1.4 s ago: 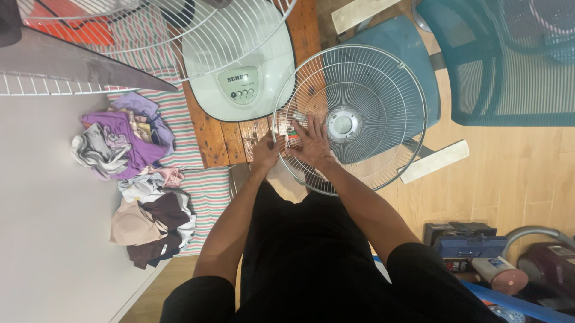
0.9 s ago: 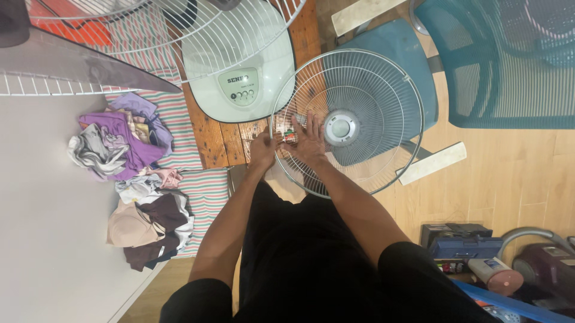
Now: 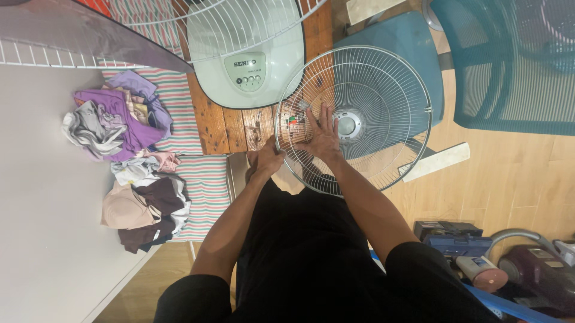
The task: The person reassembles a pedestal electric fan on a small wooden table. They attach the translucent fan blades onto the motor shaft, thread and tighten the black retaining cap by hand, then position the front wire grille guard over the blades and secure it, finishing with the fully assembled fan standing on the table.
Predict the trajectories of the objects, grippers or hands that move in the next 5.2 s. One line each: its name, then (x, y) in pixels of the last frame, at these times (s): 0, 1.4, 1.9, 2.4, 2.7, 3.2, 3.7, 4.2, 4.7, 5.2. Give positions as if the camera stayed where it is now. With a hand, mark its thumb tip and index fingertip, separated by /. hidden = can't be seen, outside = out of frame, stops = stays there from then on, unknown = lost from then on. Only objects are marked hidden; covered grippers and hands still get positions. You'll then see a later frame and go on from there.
left hand: (288, 145)/(283, 125) (286, 134)/(281, 127) (295, 123)/(283, 115) (289, 122)/(284, 102) (289, 108)/(287, 88) (297, 126)/(294, 123) (292, 134)/(285, 115) (292, 103)/(289, 100) (292, 137)/(286, 116) (287, 132)/(282, 119)
right hand: (287, 149)/(305, 97) (284, 139)/(310, 90) (287, 127)/(318, 79) (288, 136)/(317, 90) (290, 120)/(326, 79) (284, 135)/(318, 89) (286, 127)/(324, 89) (288, 128)/(320, 85) (290, 127)/(322, 84) (285, 139)/(315, 91)

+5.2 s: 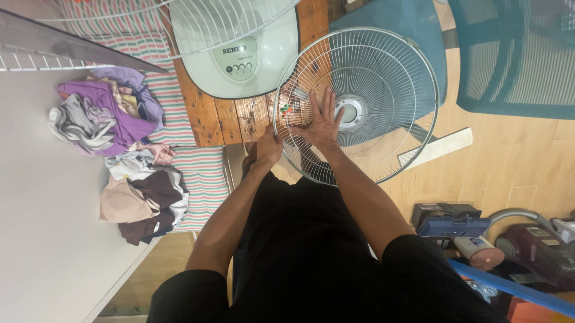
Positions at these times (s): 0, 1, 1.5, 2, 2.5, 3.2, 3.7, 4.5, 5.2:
white wire front fan grille with pale green rim: (355, 108) (359, 123) (390, 150) (392, 146) (355, 204) hidden hidden outside (97, 39)
left hand: (283, 126)/(277, 112) (280, 109)/(279, 105) (278, 112)/(291, 102) (232, 88)/(258, 120) (155, 115)/(200, 104) outside unknown
right hand: (281, 132)/(312, 80) (445, 136)/(440, 139) (556, 184)/(546, 178) outside outside (567, 163)/(563, 11) (317, 247)/outside (275, 146)/(297, 56) (309, 100)/(341, 27)

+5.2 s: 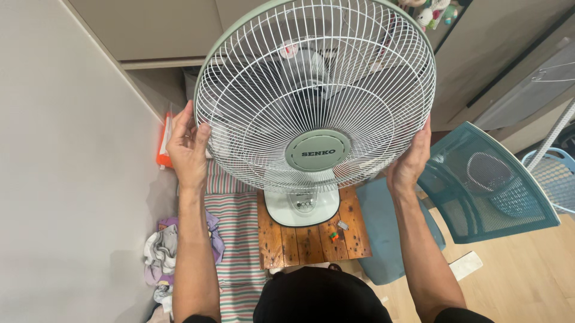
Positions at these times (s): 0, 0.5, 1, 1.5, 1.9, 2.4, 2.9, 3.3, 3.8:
white wire front fan grille with pale green rim: (315, 99) (314, 97) (313, 91) (313, 89) (314, 88) (314, 91) (318, 88) (331, 85) (331, 85)
left hand: (209, 125)/(191, 102) (190, 116)/(191, 102) (182, 111)/(187, 102) (173, 109)/(181, 97) (174, 107)/(182, 95) (173, 104)/(188, 90) (173, 103)/(187, 91) (181, 103)/(204, 95) (181, 102)/(200, 94)
right hand: (424, 131)/(425, 108) (427, 131)/(416, 115) (427, 125)/(414, 118) (430, 120)/(419, 112) (436, 110)/(423, 104) (439, 110)/(413, 104) (443, 109)/(414, 109) (450, 110)/(426, 98) (445, 107)/(419, 101)

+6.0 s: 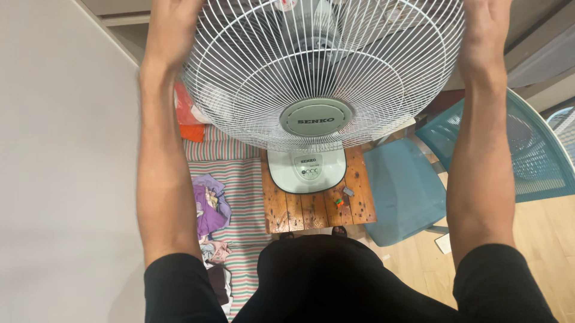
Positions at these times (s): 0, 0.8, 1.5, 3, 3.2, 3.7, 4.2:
white wire front fan grille with pale green rim: (320, 52) (328, 62) (327, 64) (326, 73) (327, 76) (320, 76) (316, 80)
left hand: outside/(197, 13) (200, 112)/(212, 92) (232, 132)/(253, 109) (225, 127)/(243, 106) (229, 125)/(250, 105) (263, 141)/(283, 120) (276, 134)/(292, 122)
right hand: outside (428, 97)/(407, 80) (411, 116)/(384, 93) (426, 108)/(406, 88) (422, 102)/(410, 89) (415, 116)/(393, 95) (395, 115)/(389, 107)

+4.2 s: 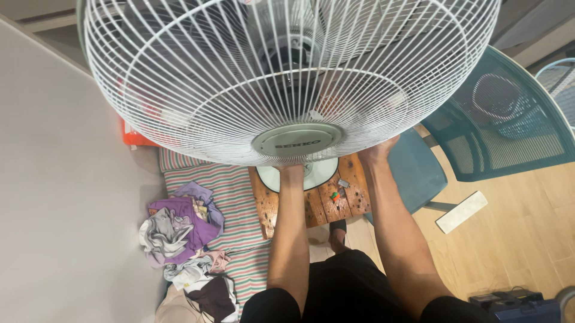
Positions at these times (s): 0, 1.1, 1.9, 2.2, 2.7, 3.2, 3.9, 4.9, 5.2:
white wire front fan grille with pale green rim: (293, 68) (270, 73) (264, 72) (270, 69) (270, 68) (279, 66) (280, 53) (294, 45) (292, 41)
left hand: (255, 137)/(272, 121) (295, 131)/(309, 111) (292, 129)/(306, 119) (306, 148)/(301, 134) (286, 153)/(284, 139) (289, 146)/(293, 134) (291, 145)/(292, 129) (128, 96)/(157, 71) (120, 85)/(146, 61)
right hand: (392, 102)/(383, 93) (429, 87)/(415, 82) (426, 97)/(414, 85) (387, 124)/(364, 106) (368, 133)/(347, 111) (362, 128)/(342, 113) (367, 122)/(346, 101) (428, 81)/(412, 61) (446, 75)/(417, 50)

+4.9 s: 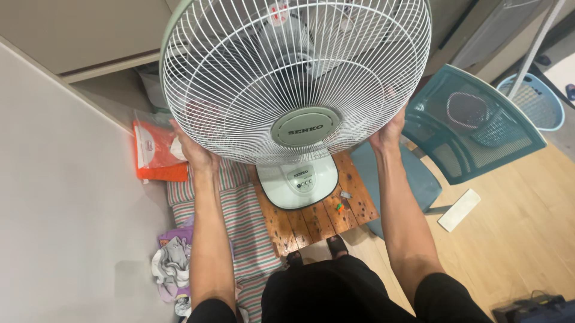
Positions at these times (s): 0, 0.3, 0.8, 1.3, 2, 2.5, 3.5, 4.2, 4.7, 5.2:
left hand: (169, 119)/(189, 100) (165, 110)/(183, 92) (160, 48)/(184, 50) outside outside (167, 53)/(195, 57) (164, 124)/(189, 100) (201, 136)/(222, 109) (216, 153)/(228, 134) (259, 178)/(281, 172)
right hand: (403, 84)/(388, 73) (416, 79)/(391, 65) (422, 25)/(389, 30) outside outside (420, 9)/(384, 22) (419, 71)/(388, 60) (395, 83)/(367, 73) (404, 92)/(380, 78) (381, 144)/(359, 139)

